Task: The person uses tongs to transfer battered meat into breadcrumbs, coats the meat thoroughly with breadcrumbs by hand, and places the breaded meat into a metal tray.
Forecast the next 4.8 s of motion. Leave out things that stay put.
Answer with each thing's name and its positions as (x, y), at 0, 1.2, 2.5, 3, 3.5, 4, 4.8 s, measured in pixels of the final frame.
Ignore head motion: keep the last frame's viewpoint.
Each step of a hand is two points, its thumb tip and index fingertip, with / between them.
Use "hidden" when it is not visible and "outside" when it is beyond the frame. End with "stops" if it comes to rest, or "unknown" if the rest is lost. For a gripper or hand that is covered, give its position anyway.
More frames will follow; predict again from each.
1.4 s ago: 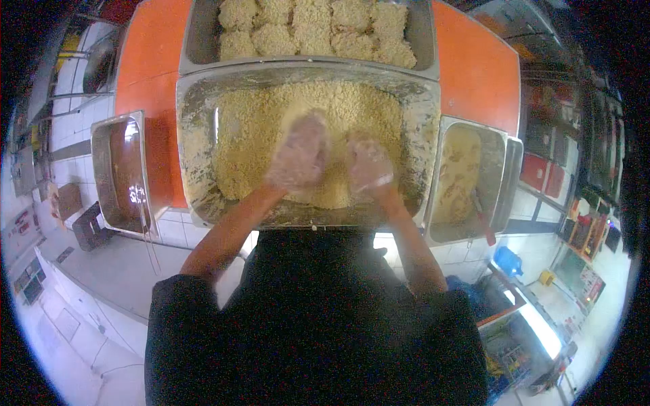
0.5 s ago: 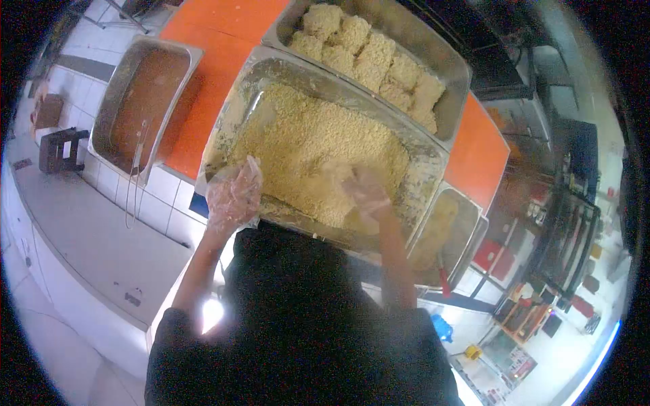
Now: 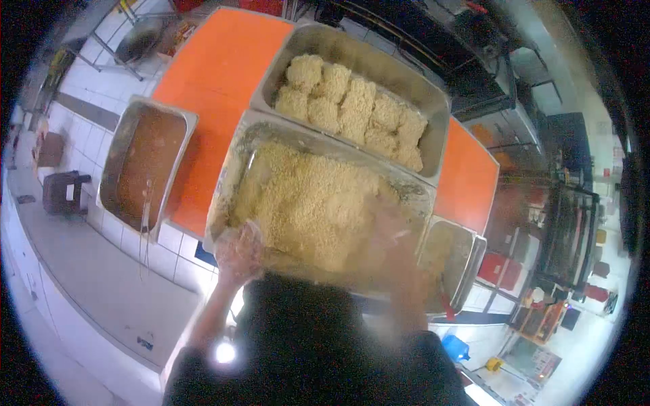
metal tongs with red handles: (445, 300) (445, 300) (456, 296) (432, 285) (435, 284) (430, 282) (443, 286)
left hand: (257, 248)/(251, 228) (269, 248)/(271, 233) (296, 253)/(302, 239) (301, 254)/(298, 241) (305, 257)/(306, 247) (325, 262)/(327, 249) (322, 268)/(327, 253)
right hand: (363, 202)/(368, 191) (310, 252)/(312, 251) (460, 305)/(463, 303) (438, 293)/(442, 289) (437, 293)/(440, 294) (432, 294)/(435, 292) (447, 300)/(443, 295)

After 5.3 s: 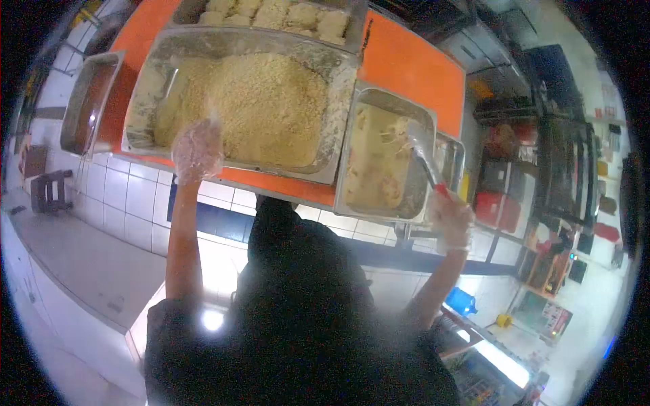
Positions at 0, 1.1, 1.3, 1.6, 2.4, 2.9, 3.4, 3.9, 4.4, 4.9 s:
metal tongs with red handles: (434, 177) (414, 191) (404, 195) (305, 151) (271, 124) (434, 201) (414, 184) stops
coated piece of meat: (405, 134) (238, 107) (238, 107) (238, 107) (235, 102) (238, 102) (238, 102) (238, 102) (239, 99) (241, 96)
left hand: (214, 135)/(210, 127) (198, 110)/(202, 96) (192, 96)/(205, 81) (182, 94)/(193, 74) (182, 109)/(183, 96) (179, 116)/(189, 100) (173, 106)/(186, 96) (200, 135)/(212, 123) (210, 72)/(212, 71) (198, 94)/(204, 88)
right hand: (438, 193)/(435, 193) (421, 205)/(421, 209) (409, 202)/(413, 202) (309, 145)/(312, 141) (267, 130)/(274, 129) (428, 208)/(431, 215) (409, 168)/(417, 165) (259, 145)/(264, 144) (276, 80)/(288, 71) (278, 124)/(282, 102)

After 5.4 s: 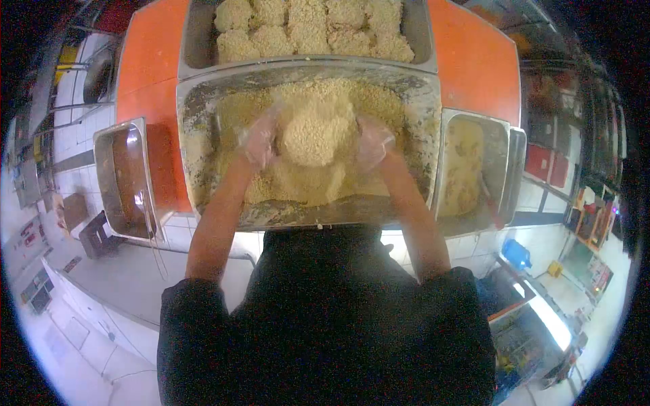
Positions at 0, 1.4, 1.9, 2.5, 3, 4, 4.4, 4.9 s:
coated piece of meat: (317, 135) hidden hidden hidden hidden hidden (312, 148) hidden
left hand: (284, 117)/(285, 107) (340, 142)/(349, 127) (340, 134)/(351, 123) (286, 152)/(281, 132) (347, 124)/(358, 109) (272, 149)/(271, 131) (280, 137)/(281, 124) (259, 185)/(264, 170)
right hand: (347, 130)/(350, 118) (302, 132)/(302, 114) (302, 126)/(311, 109) (343, 151)/(348, 138) (323, 129)/(327, 116) (342, 143)/(349, 137) (343, 131)/(342, 133) (366, 187)/(365, 175)

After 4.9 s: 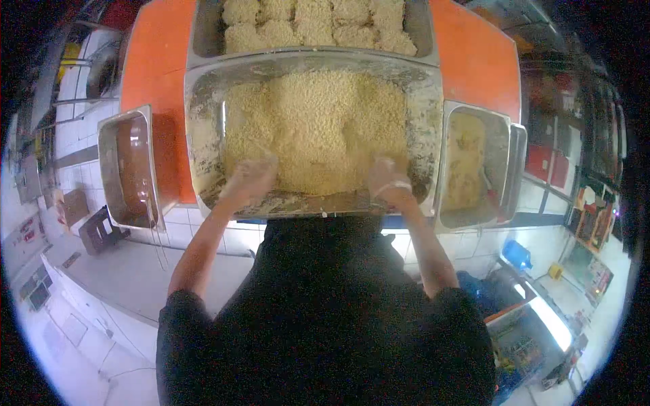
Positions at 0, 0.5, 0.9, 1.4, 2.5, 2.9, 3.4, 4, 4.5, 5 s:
coated piece of meat: hidden hidden hidden hidden hidden (329, 140) (299, 24) (313, 30) (319, 28) (319, 28)
left hand: (263, 173)/(269, 159) (316, 148)/(322, 135) (352, 141)/(364, 130) (341, 138)/(351, 123) (243, 181)/(237, 161) (241, 193)/(233, 174) (237, 191)/(230, 178) (232, 190)/(225, 185) (245, 192)/(238, 176) (348, 188)/(361, 169)
right hand: (370, 176)/(369, 165) (352, 141)/(358, 130) (332, 140)/(334, 129) (327, 133)/(329, 123) (303, 161)/(311, 146) (343, 147)/(331, 139) (318, 28)/(302, 12) (309, 28)/(308, 26) (344, 123)/(338, 102) (489, 213)/(493, 201)

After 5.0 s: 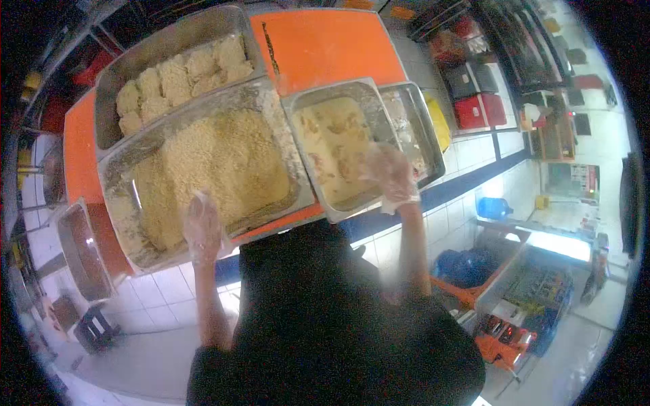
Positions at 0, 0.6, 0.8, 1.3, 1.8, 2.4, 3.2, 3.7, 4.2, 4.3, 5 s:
metal tongs with red handles: (379, 155) (382, 154) (390, 157) (387, 171) (347, 169) (382, 159) (252, 182) (391, 159) (398, 170) (391, 164) (371, 155)
coated piece of meat: hidden hidden hidden hidden (318, 163) (349, 144) (207, 181) stops
left hand: (210, 211)/(207, 190) (260, 189)/(252, 181) (257, 188)/(249, 182) (257, 183)/(250, 190) (250, 186)/(243, 186) (253, 185)/(243, 185) (156, 228)/(153, 214) (163, 179)/(160, 169) (155, 171)/(156, 159) (160, 159)/(156, 150) (180, 218)/(179, 210)
right hand: (365, 172)/(364, 158) (387, 165)/(393, 159) (398, 170)/(406, 161) (401, 181)/(401, 173) (355, 172)/(361, 167) (399, 167)/(395, 163) (262, 194)/(281, 194) (396, 172)/(405, 185) (402, 172)/(413, 172) (396, 166)/(408, 165) (252, 195)/(250, 184)

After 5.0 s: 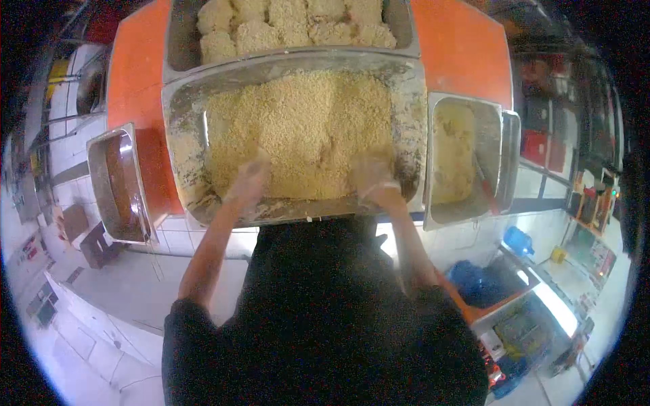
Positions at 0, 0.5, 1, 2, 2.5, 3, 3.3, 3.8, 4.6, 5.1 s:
coated piece of meat: (327, 152) (326, 144) (325, 136) (317, 138) (312, 140) hidden hidden hidden hidden (313, 135)
left hand: (263, 175)/(262, 164) (284, 151)/(283, 140) (298, 146)/(301, 130) (289, 172)/(297, 150) (265, 139)/(260, 119) (298, 144)/(302, 118) (337, 132)/(347, 108) (329, 127)/(338, 105) (279, 146)/(273, 124) (286, 131)/(281, 112)
right hand: (362, 178)/(360, 164) (353, 156)/(353, 144) (354, 150)/(349, 138) (346, 134)/(337, 122) (350, 112)/(355, 99) (358, 120)/(357, 103) (311, 123)/(305, 107) (304, 114)/(299, 97) (355, 149)/(354, 126) (347, 107)/(349, 112)

